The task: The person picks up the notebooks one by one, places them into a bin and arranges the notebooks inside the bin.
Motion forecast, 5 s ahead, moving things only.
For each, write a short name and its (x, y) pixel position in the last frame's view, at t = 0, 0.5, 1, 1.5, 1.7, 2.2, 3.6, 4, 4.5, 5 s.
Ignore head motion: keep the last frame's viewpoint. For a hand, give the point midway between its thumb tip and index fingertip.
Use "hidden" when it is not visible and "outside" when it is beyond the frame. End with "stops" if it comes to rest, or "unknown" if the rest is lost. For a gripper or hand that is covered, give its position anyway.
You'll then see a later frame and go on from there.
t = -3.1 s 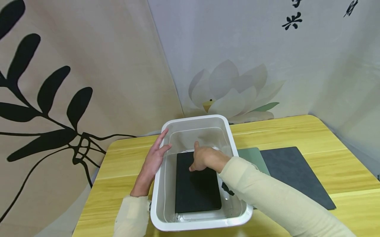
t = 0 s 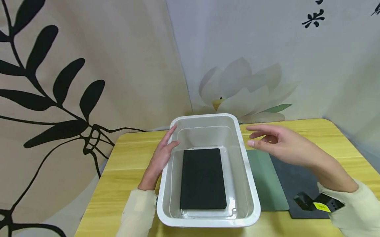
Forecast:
right hand: (244, 137) (271, 135) (284, 140) (293, 146) (295, 147) (295, 151) (294, 157) (294, 158) (294, 156) (299, 154)

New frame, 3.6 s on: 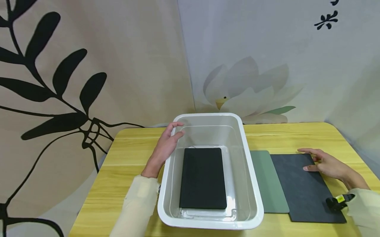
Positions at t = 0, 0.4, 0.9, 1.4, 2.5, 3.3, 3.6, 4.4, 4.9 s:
right hand: (296, 160) (296, 160) (296, 159) (301, 157) (304, 162) (305, 172) (303, 171) (301, 174) (300, 173)

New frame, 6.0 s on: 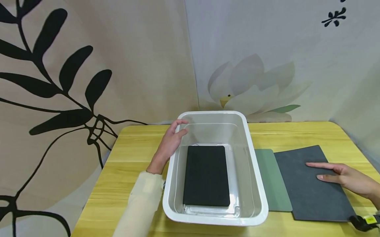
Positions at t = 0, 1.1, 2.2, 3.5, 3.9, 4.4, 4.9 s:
right hand: (306, 168) (310, 164) (316, 157) (323, 147) (324, 144) (329, 140) (328, 139)

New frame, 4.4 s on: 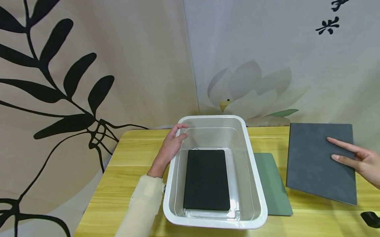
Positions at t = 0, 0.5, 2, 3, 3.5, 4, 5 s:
right hand: (327, 144) (326, 142) (322, 132) (317, 127) (315, 125) (312, 122) (299, 119)

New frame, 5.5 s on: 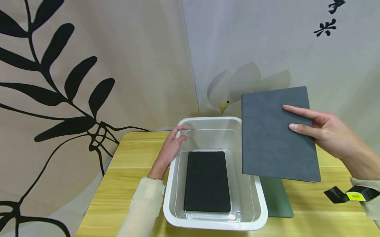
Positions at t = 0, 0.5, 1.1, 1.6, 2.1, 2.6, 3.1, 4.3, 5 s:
large blue-gray notebook: (278, 134) (278, 134) (278, 134) (278, 134) (278, 134) (278, 134) (278, 134) (278, 134) (217, 151)
right hand: (284, 117) (275, 117) (265, 119) (258, 119) (251, 120) (244, 121) (236, 124) (223, 130) (215, 132)

